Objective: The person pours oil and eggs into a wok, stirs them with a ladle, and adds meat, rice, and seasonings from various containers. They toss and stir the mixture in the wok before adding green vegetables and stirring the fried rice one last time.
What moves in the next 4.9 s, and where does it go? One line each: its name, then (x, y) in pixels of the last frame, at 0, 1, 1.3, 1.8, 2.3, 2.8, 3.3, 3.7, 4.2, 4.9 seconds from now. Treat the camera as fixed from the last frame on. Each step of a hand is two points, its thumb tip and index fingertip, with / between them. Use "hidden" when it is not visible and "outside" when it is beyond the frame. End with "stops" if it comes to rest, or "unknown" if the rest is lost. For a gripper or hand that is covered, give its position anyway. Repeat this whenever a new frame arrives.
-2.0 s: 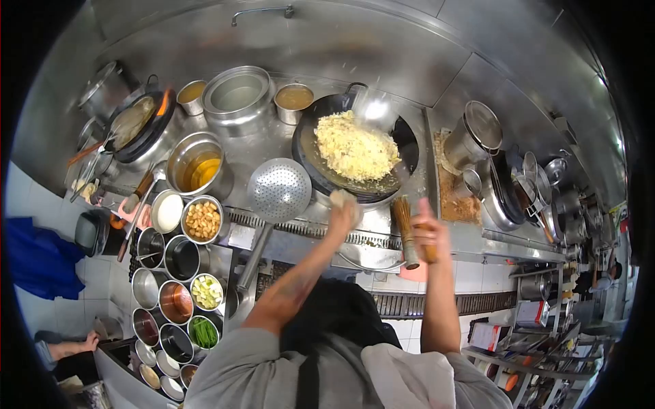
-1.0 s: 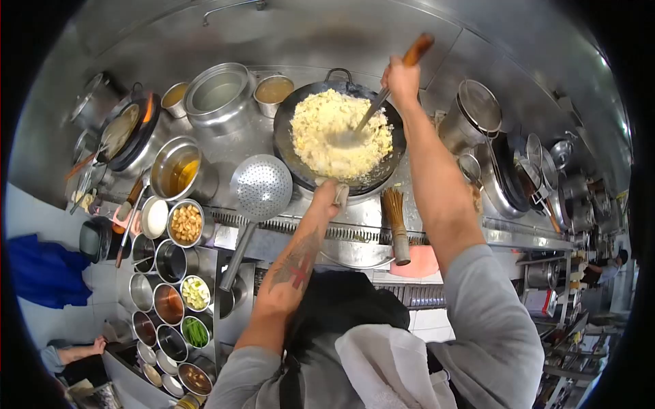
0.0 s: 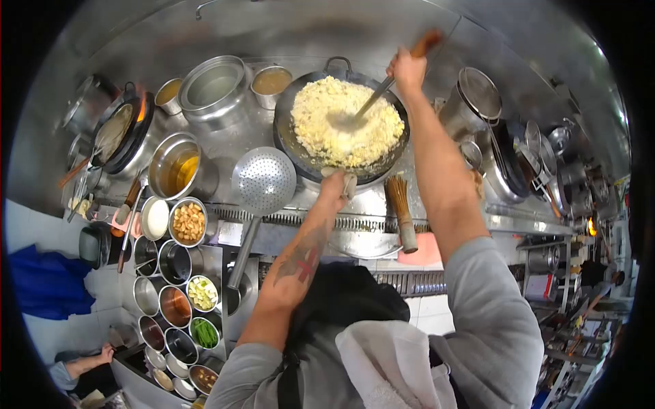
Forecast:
black wok with fried rice: (341, 127) (344, 126) (343, 127) (343, 123) (343, 121) (346, 127) (342, 156) (339, 156) (342, 167) (344, 137)
metal ladle with wooden handle: (379, 93) (397, 115) (385, 103) (370, 94) (362, 78) (431, 108) (407, 171) (394, 195) (423, 211) (384, 185)
small beige cloth: (344, 182) (343, 183) (343, 183) (344, 182) (332, 179) (341, 182) (340, 235) (337, 231) (339, 249) (341, 213)
left hand: (344, 167)/(348, 169) (341, 164)/(345, 166) (340, 164)/(346, 167) (341, 165)/(347, 167) (331, 164)/(335, 165) (340, 165)/(344, 165) (336, 218)/(347, 220) (337, 223)/(341, 221) (342, 231)/(346, 230) (342, 200)/(345, 200)
right hand: (399, 40)/(395, 56) (416, 71)/(417, 86) (398, 60)/(395, 77) (387, 39)/(387, 50) (371, 37)/(366, 51) (445, 54)/(438, 68) (411, 103)/(415, 138) (406, 181)/(395, 203) (430, 183)/(417, 207) (399, 170)/(389, 189)

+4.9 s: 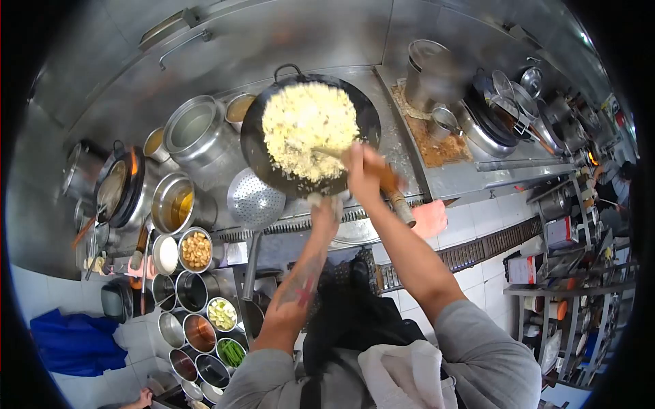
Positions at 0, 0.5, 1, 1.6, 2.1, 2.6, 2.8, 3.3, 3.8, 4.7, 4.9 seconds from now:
metal ladle with wooden handle: (345, 158) (324, 62) (323, 81) (328, 64) (316, 65) (365, 67) (351, 90) (345, 104) (349, 141) (344, 99) (337, 40)
small beige cloth: (327, 204) (331, 214) (309, 194) (290, 261) (320, 178) (323, 175) (328, 177) (328, 182) (329, 197) (334, 206) (332, 184)
left hand: (325, 192)/(329, 192) (332, 198)/(335, 197) (305, 177)/(313, 180) (299, 266)/(297, 246) (316, 159)/(323, 164) (320, 160)/(324, 162) (323, 161)/(327, 162) (322, 175)/(327, 176) (327, 184)/(331, 185) (333, 197)/(338, 197) (327, 171)/(332, 170)
right hand: (352, 141)/(351, 161) (320, 4)/(323, 26) (313, 31)/(319, 46) (324, 12)/(325, 27) (300, 22)/(306, 35) (329, 40)/(339, 56) (345, 44)/(352, 58) (344, 55)/(348, 74) (351, 120)/(351, 140) (354, 55)/(350, 77) outside

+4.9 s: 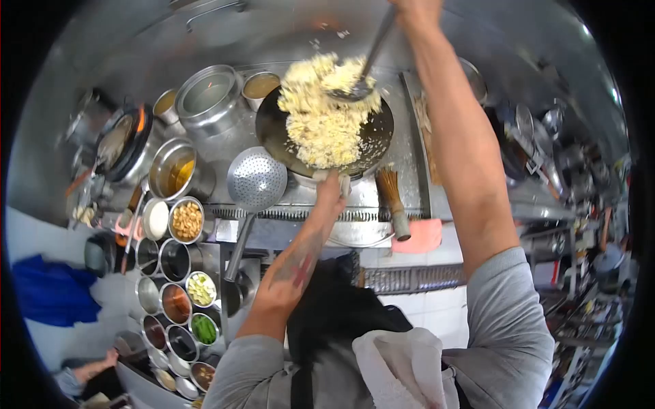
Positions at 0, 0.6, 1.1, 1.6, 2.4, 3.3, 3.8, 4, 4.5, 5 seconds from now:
black wok with fried rice: (324, 126) (313, 120) (313, 120) (317, 118) (320, 122) (321, 120) (325, 121) (327, 121) (326, 150) (322, 149)
metal ladle with wooden handle: (379, 41) (342, 86) (341, 80) (342, 78) (352, 97) (328, 93) (336, 96) (395, 94) (382, 131) (386, 151)
small beige cloth: (337, 182) (268, 225) (259, 218) (332, 170) (323, 169) (323, 169) (323, 171) (325, 172) (329, 230) (325, 221)
left hand: (335, 168)/(340, 168) (266, 224)/(276, 217) (262, 224)/(267, 204) (327, 146)/(335, 150) (324, 159)/(326, 160) (322, 156)/(327, 158) (323, 155)/(327, 159) (321, 156)/(326, 158) (329, 209)/(333, 209) (323, 206)/(327, 204)
right hand: outside (354, 28)/(353, 40) (351, 29)/(352, 39) (352, 34)/(352, 41) (367, 61)/(367, 71) (321, 57)/(324, 70) (337, 59)/(339, 70) (387, 55)/(386, 66) (378, 72)/(387, 91) (386, 105)/(386, 132)

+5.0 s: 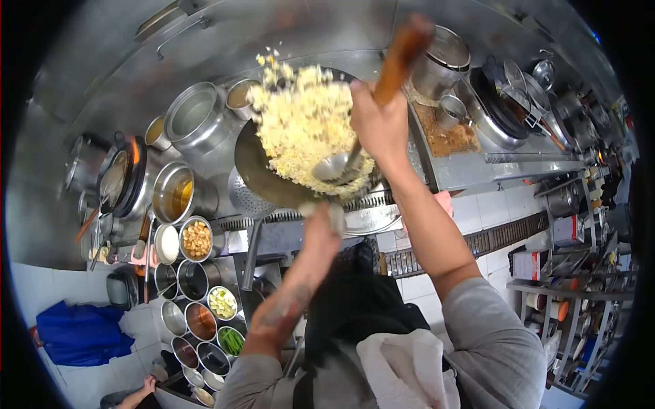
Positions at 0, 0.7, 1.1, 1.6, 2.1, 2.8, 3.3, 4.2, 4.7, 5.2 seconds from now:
black wok with fried rice: (310, 143) (316, 136) (313, 130) (314, 117) stops
metal ladle with wooden handle: (365, 131) (360, 171) (327, 58) (275, 74) (284, 67) (291, 54) (282, 59) (390, 60) (394, 156) hidden
small beige cloth: (326, 215) (333, 209) (335, 201) (308, 189) (283, 224) (390, 248) (399, 246) (336, 328) (361, 344) (435, 403)
left hand: (322, 200)/(326, 197) (333, 196)/(336, 194) (334, 187)/(340, 186) (304, 172)/(310, 172) (285, 228)/(289, 210) (393, 257)/(389, 252) (398, 243)/(397, 232) (336, 317)/(337, 323) (361, 337)/(357, 335) outside/(423, 405)
right hand: (355, 84)/(360, 112) (351, 140)/(349, 155) (327, 5)/(328, 22) (298, 16)/(306, 31) (299, 16)/(304, 28) (298, 18)/(303, 26) (303, 10)/(311, 18) (340, 41)/(342, 50) (395, 149)/(392, 157) outside

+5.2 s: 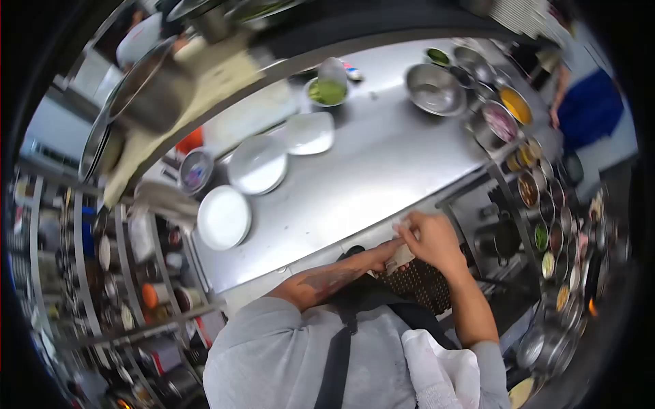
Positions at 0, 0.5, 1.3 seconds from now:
small beige cloth: (397, 257) (323, 243) (455, 282)
left hand: (406, 234)/(415, 254) (322, 241)/(332, 236) (458, 284)/(459, 284)
right hand: (397, 226)/(406, 218) (334, 98)/(337, 106) unknown

